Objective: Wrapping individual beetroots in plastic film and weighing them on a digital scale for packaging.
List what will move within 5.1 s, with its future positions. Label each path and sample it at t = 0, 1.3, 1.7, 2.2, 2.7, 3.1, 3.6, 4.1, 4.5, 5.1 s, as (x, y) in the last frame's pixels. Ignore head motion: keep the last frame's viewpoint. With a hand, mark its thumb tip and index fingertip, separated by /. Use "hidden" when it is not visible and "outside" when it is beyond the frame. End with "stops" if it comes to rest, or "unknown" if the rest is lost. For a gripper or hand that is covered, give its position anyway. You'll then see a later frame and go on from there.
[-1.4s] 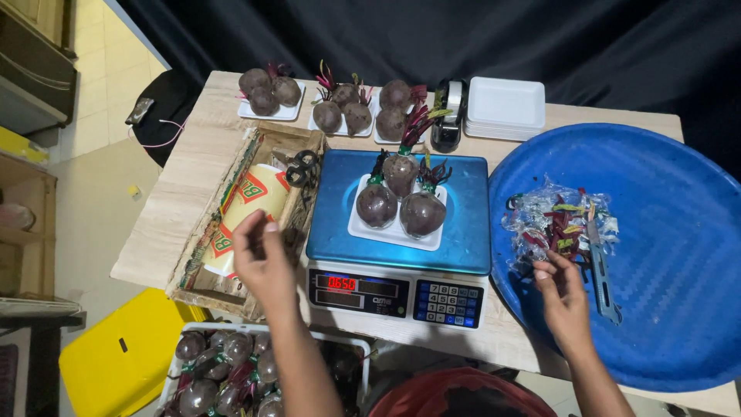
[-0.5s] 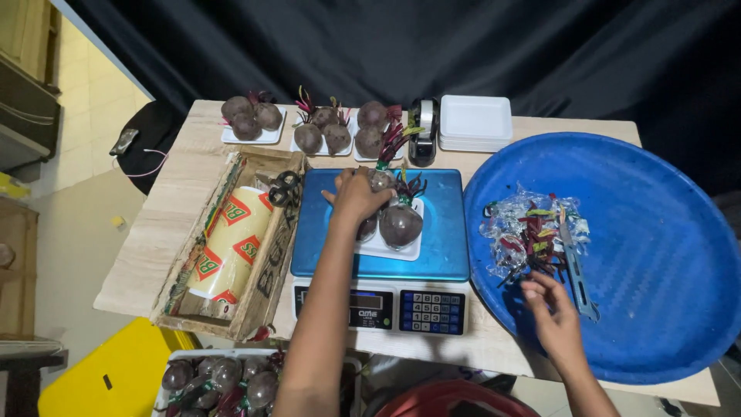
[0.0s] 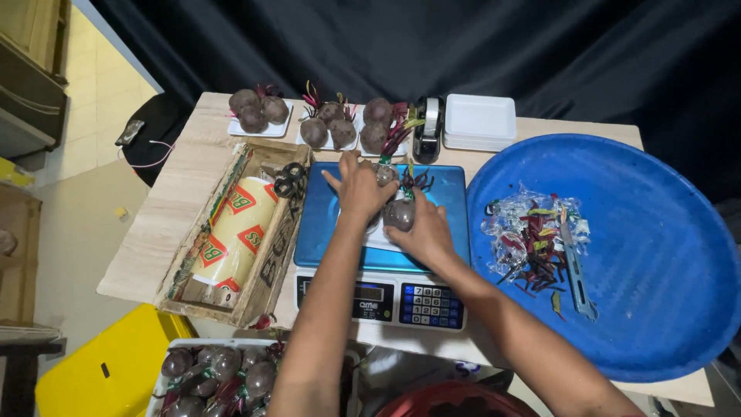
wrapped beetroot with long red stems and yellow-green leaves: (386, 176) (398, 215) (398, 215) (398, 215) (398, 215) (398, 215) (398, 215) (398, 215) (400, 211) (415, 209)
large wrapped beetroot with short dark stems: (399, 215) hidden hidden hidden hidden hidden (625, 244) stops
round wrapped beetroot with green tie: hidden hidden hidden hidden hidden outside (342, 372) (386, 342) (365, 278) (389, 171)
left hand: (400, 183)/(372, 167) (413, 348)/(409, 355) (323, 390)/(314, 387) outside/(259, 403) outside outside (360, 379)/(319, 359) (399, 355)/(369, 342) (378, 301)/(341, 275) (398, 192)/(387, 157)

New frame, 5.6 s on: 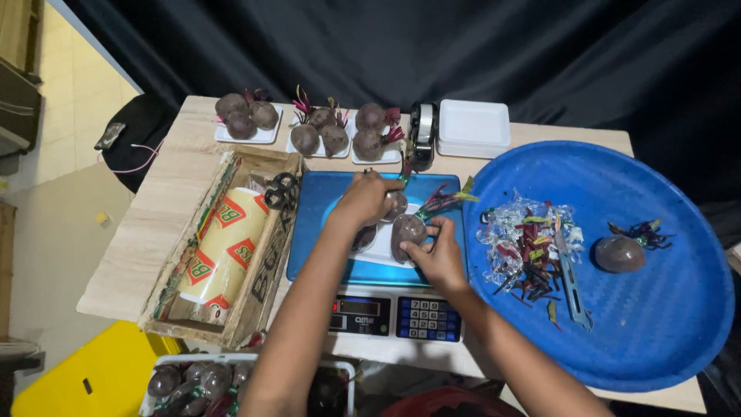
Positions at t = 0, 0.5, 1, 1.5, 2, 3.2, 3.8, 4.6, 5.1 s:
round wrapped beetroot with green tie: (393, 205) (390, 204) (385, 206) (385, 206) (385, 206) (441, 212) (599, 239) hidden hidden
left hand: (393, 201)/(401, 187) (391, 208)/(388, 186) (263, 230)/(249, 211) (173, 298)/(163, 291) (184, 293)/(175, 285) (455, 247)/(458, 196) (531, 328)/(536, 286) (415, 411)/(407, 376) outside
right hand: (404, 245)/(433, 221) (405, 249)/(430, 234) (456, 270)/(479, 243) (494, 276)/(495, 258) (493, 285)/(491, 270) (521, 314)/(511, 295) (596, 244)/(620, 224) (553, 196)/(562, 198) (396, 351)/(401, 358)

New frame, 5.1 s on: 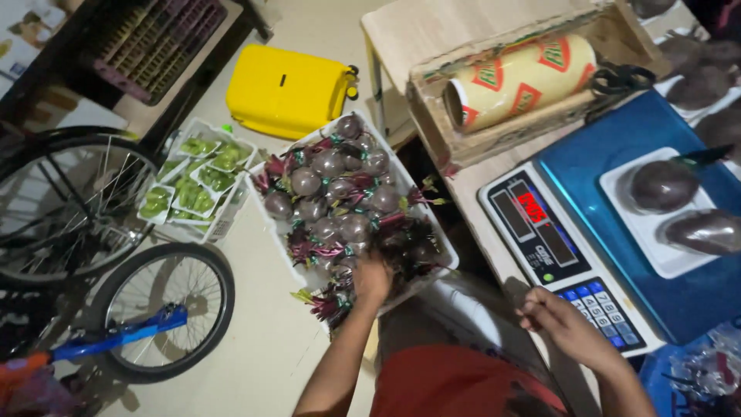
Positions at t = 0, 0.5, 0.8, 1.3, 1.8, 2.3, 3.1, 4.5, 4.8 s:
wrapped beetroot with long red stems and yellow-green leaves: (704, 232) (704, 232) (704, 232) (704, 232) (704, 232) (723, 233) (723, 234) (679, 245) (679, 245)
wrapped beetroot with thick dark stems: hidden hidden hidden (400, 244) (514, 256) outside outside outside outside
left hand: (387, 269)/(382, 266) (406, 247)/(407, 236) (408, 240)/(404, 232) (410, 249)/(391, 224) (517, 280)/(508, 253) outside outside (487, 127)/(465, 154) (495, 137)/(474, 165)
right hand: (531, 306)/(525, 314) (489, 313)/(477, 298) (497, 320)/(487, 304) (498, 313)/(490, 303) (528, 294)/(542, 259) (697, 240)/outside (704, 234)/outside (645, 361)/(651, 394) (647, 349)/(653, 383)

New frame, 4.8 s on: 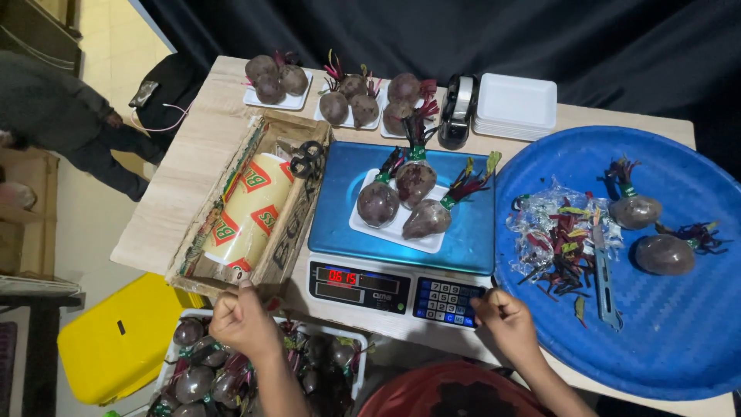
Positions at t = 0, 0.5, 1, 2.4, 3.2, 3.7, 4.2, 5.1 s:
wrapped beetroot with long red stems and yellow-green leaves: (426, 219) (426, 219) (426, 219) (427, 219) (450, 244) (447, 246) (456, 255) (479, 259)
small thin knife: (596, 220) (596, 220) (596, 220) (596, 220) (596, 220) (596, 220) (600, 229) (525, 226)
green tape tie: (447, 202) (447, 202) (447, 202) (446, 204) (452, 213) (451, 215) (459, 221) (486, 231)
left hand: (243, 287)/(243, 324) (266, 278)/(264, 310) (290, 266)/(284, 303) (442, 243)/(429, 219) (434, 237)/(458, 215) (426, 218)/(473, 224) (435, 229)/(485, 236) (469, 239)/(485, 225)
right hand: (475, 301)/(497, 321) (484, 306)/(503, 326) (502, 313)/(503, 307) (587, 295)/(603, 283) (588, 278)/(604, 272) (590, 278)/(608, 272) (593, 254)/(600, 248) (518, 222)/(517, 229)

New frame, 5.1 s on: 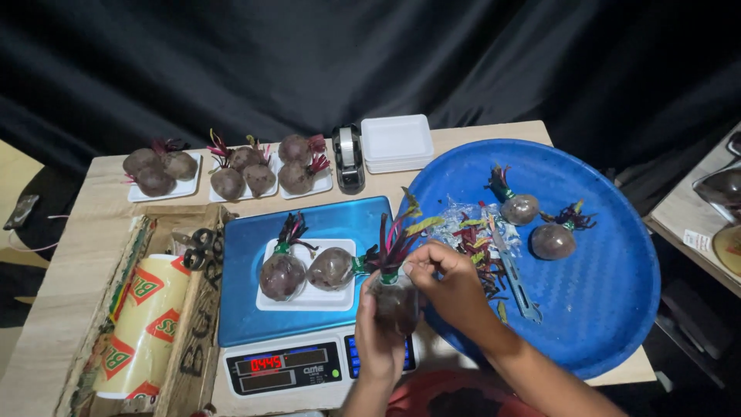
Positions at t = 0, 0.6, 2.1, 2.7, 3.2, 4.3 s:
wrapped beetroot with long red stems and yellow-green leaves: (394, 305) (404, 325) (404, 310) (401, 300) (423, 325) (424, 286)
small thin knife: (419, 264) hidden (600, 184) (485, 260) hidden hidden
green tape tie: (389, 277) (411, 283) (569, 209) (471, 274) hidden hidden
left hand: (369, 295)/(386, 272) (395, 297)/(417, 311) (395, 280)/(413, 308) (379, 269)/(420, 283) (422, 288)/(455, 320) (407, 267)/(431, 265)
right hand: (408, 265)/(409, 272) (408, 267)/(408, 270) (588, 194)/(580, 191) (490, 260)/(477, 257) (456, 285)/(435, 272) (464, 315)/(466, 308)

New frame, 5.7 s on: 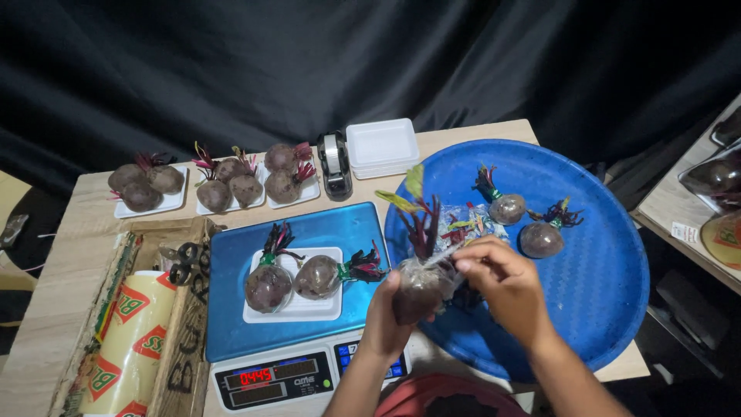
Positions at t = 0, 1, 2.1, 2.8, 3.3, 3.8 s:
wrapped beetroot with long red stems and yellow-green leaves: (419, 292) (418, 281) (408, 289) (427, 310) (413, 296) (411, 287)
left hand: (395, 272)/(427, 273) (419, 280)/(417, 261) (383, 275)/(408, 282) (408, 277)/(433, 294) (390, 280)/(423, 281) (389, 267)/(419, 267)
right hand: (463, 262)/(455, 256) (451, 265)/(459, 283) (452, 263)/(448, 262) (451, 212)/(438, 207) (440, 286)/(439, 286) (438, 333)/(432, 325)

